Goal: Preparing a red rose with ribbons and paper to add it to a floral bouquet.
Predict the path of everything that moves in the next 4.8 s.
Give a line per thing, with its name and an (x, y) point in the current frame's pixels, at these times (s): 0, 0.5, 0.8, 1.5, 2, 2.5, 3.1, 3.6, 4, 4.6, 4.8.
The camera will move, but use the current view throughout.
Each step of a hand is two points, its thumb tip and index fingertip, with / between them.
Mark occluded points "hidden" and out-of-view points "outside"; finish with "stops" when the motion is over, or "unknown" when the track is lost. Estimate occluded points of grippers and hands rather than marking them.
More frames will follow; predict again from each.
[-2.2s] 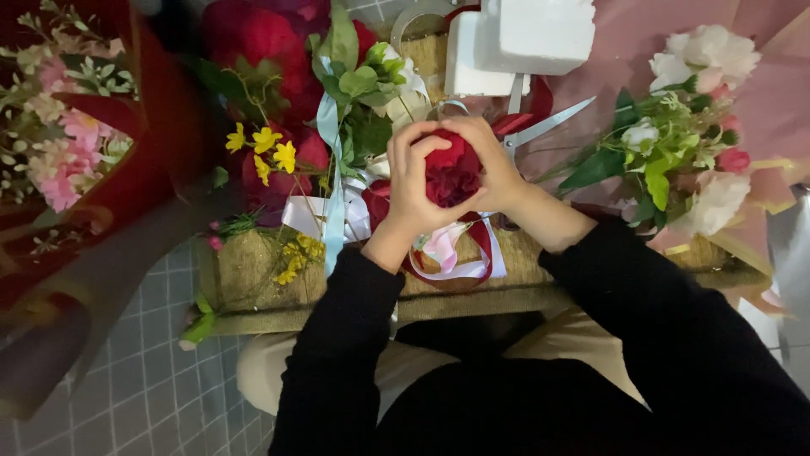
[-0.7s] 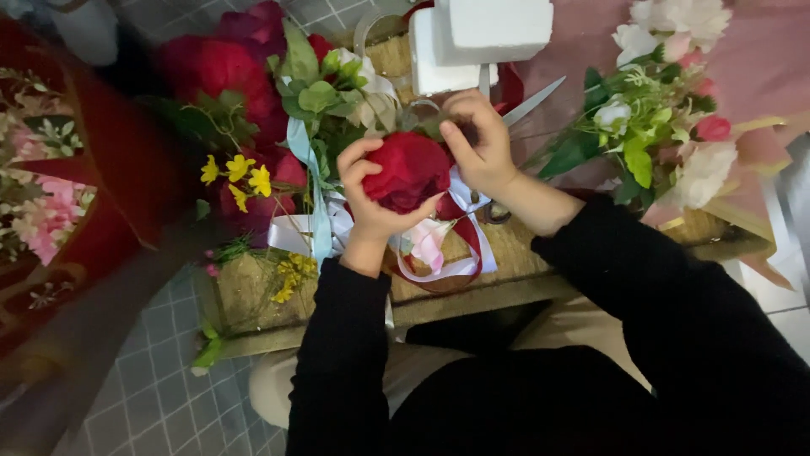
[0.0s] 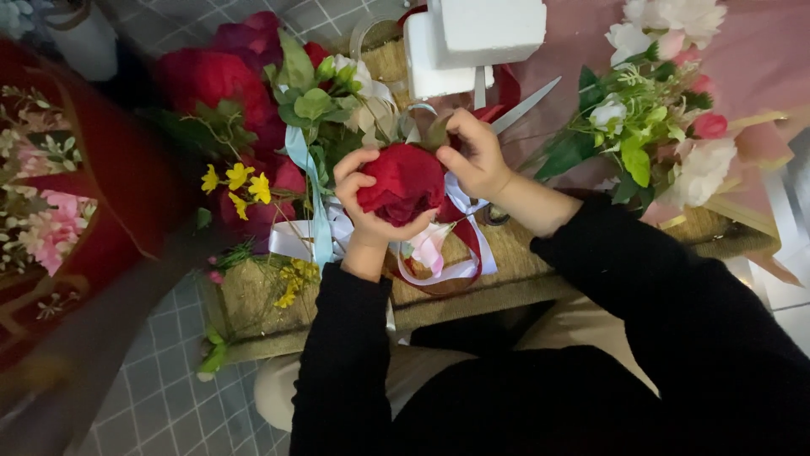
red rose with long stem: (402, 184) (407, 184) (418, 182) (427, 180) (424, 177) (418, 185) (422, 185) (417, 183) stops
left hand: (439, 201)/(374, 181) (442, 212)/(379, 182) (356, 236)/(386, 187) (450, 209)/(406, 135) (437, 192)/(407, 133) (426, 183)/(409, 159) (442, 202)/(416, 172) (436, 195)/(398, 152) (430, 194)/(408, 156) (424, 182)/(427, 170) (433, 191)/(428, 171)
right hand: (435, 148)/(435, 144) (428, 139)/(440, 147) (438, 125)/(441, 135) (433, 125)/(444, 135) (433, 134)/(434, 140) (432, 238)/(410, 186) (421, 224)/(430, 146) (420, 218)/(411, 188) (414, 223)/(406, 205) (435, 225)/(437, 127) (421, 224)/(422, 144)

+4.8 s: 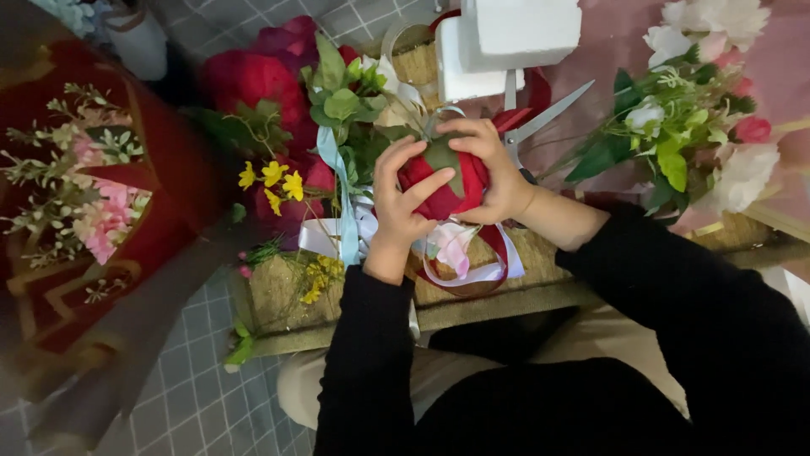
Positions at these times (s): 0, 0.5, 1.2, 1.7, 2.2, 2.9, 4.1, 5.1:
red rose with long stem: (443, 177) (443, 179) (447, 184) (446, 180) (429, 171) (436, 166) (439, 160) (443, 158)
left hand: (458, 189)/(453, 170) (461, 190)/(396, 117) (461, 196)/(437, 142) (444, 187)/(428, 149) (432, 178)/(397, 149) (452, 185)/(410, 129) (431, 165)/(399, 129) (475, 202)/(416, 132)
right hand: (444, 223)/(448, 142) (444, 218)/(457, 151) (448, 215)/(447, 148) (447, 214)/(450, 144) (444, 203)/(457, 121) (445, 206)/(458, 129) (456, 178)/(437, 177) (437, 169)/(448, 138)

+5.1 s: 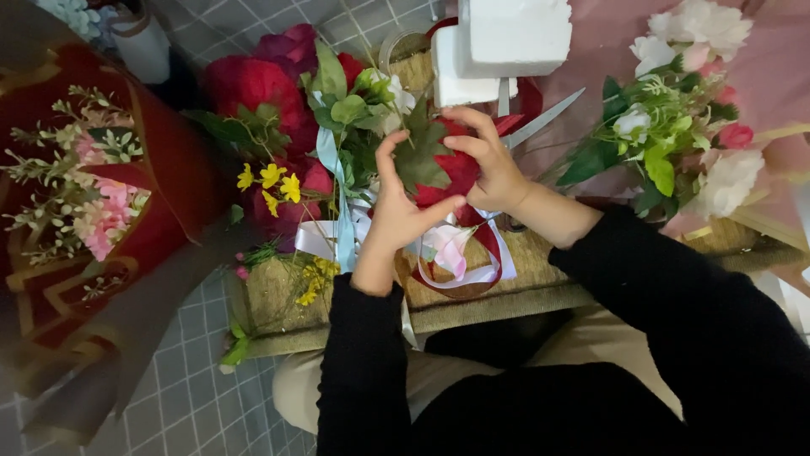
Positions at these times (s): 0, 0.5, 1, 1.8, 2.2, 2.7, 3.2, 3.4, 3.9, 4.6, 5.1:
red rose with long stem: (438, 160) (430, 157) (430, 162) (453, 186) (444, 184) (444, 179) (438, 176) (432, 167) (420, 144) (436, 141) (441, 147)
left hand: (470, 202)/(411, 134) (440, 178)/(401, 135) (453, 186)/(406, 144) (439, 164)/(448, 143) (399, 158)/(435, 144) (428, 165)/(432, 140) (421, 188)/(417, 142) (430, 175)/(410, 142) (441, 173)/(422, 154) (450, 183)/(446, 161) (471, 212)/(446, 147)
right hand: (432, 170)/(442, 139) (442, 184)/(441, 147) (445, 166)/(439, 166) (449, 157)/(453, 157) (453, 151)/(450, 154) (445, 188)/(440, 176) (443, 216)/(423, 195) (443, 217)/(425, 194) (464, 151)/(453, 121) (449, 166)/(444, 113) (462, 148)/(450, 117)

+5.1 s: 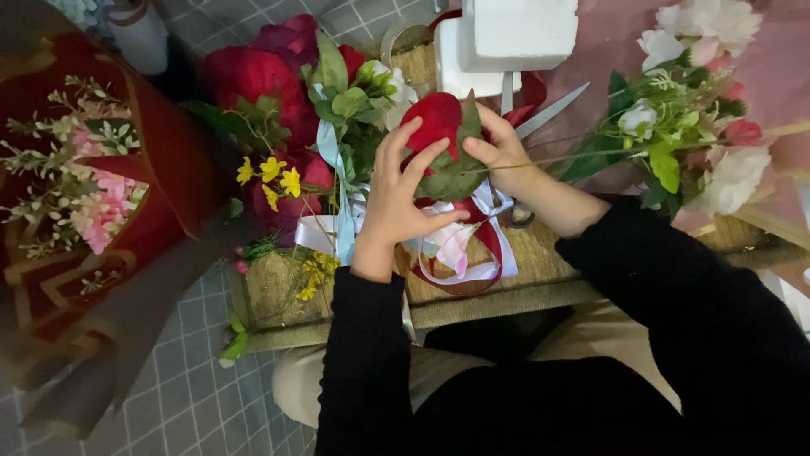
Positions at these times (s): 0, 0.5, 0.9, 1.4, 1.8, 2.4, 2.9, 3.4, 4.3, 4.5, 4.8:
red rose with long stem: (443, 142) (440, 153) (441, 155) (431, 164) (432, 171) (438, 174) (439, 172) (439, 169) stops
left hand: (473, 208)/(449, 142) (439, 165)/(436, 150) (424, 155)/(426, 155) (393, 153)/(397, 151) (446, 188)/(435, 169) (452, 183)/(430, 140) (446, 169)/(427, 137) (438, 164)/(430, 144) (424, 156)/(423, 165) (418, 153)/(418, 164) (412, 151)/(416, 164)
right hand: (465, 143)/(452, 112) (445, 164)/(444, 121) (441, 167)/(441, 127) (435, 182)/(434, 146) (437, 165)/(436, 147) (442, 149)/(439, 156) (454, 129)/(435, 132) (438, 149)/(445, 149) (423, 205)/(424, 139) (421, 218)/(417, 141) (419, 216)/(415, 144)

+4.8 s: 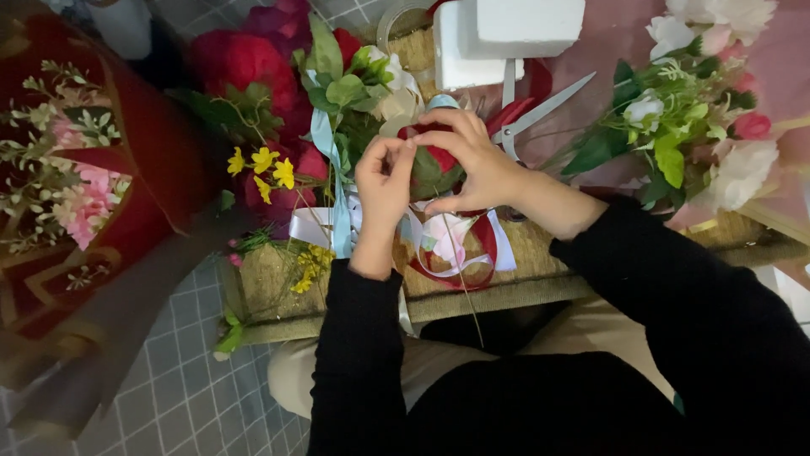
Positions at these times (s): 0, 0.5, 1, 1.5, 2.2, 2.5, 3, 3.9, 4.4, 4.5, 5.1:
left hand: (410, 142)/(414, 157) (417, 145)/(417, 155) (422, 145)/(425, 154) (410, 141)/(414, 148) (412, 142)/(417, 148) (408, 143)/(411, 148) (426, 150)/(426, 149) (463, 178)/(440, 129) (466, 190)/(435, 126) (469, 193)/(436, 125) (465, 201)/(432, 149)
right hand: (416, 210)/(412, 136) (420, 206)/(418, 141) (423, 178)/(424, 143) (418, 192)/(418, 145) (418, 195)/(417, 137) (420, 205)/(420, 137) (432, 158)/(437, 158) (453, 123)/(452, 133) (455, 119)/(452, 132) (451, 120)/(450, 131) (449, 115)/(449, 126)

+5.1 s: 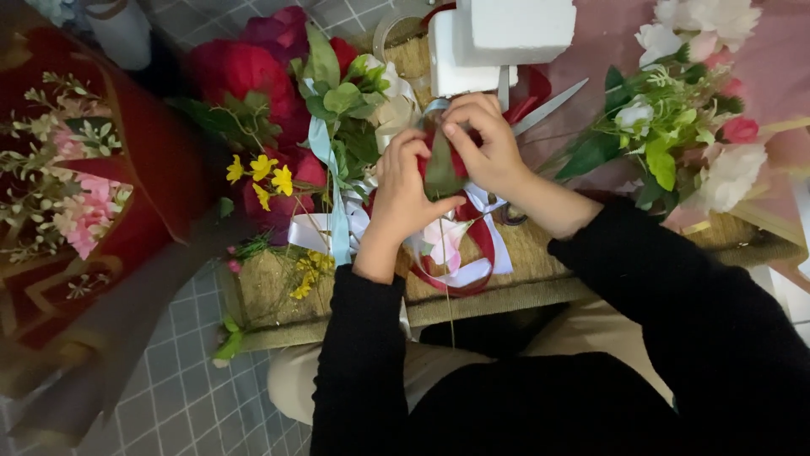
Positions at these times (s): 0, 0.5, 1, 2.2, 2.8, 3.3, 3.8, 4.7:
left hand: (464, 204)/(430, 152) (465, 196)/(430, 155) (458, 197)/(429, 154) (460, 200)/(444, 143) (464, 192)/(423, 119) (411, 154)/(413, 161) (407, 173)/(421, 159) (421, 162)/(426, 165)
right hand: (446, 119)/(446, 130) (431, 155)/(441, 154) (432, 142)/(439, 146) (445, 124)/(442, 118) (425, 150)/(431, 117) (433, 135)/(437, 135) (437, 129)/(441, 117) (437, 127)/(439, 125)

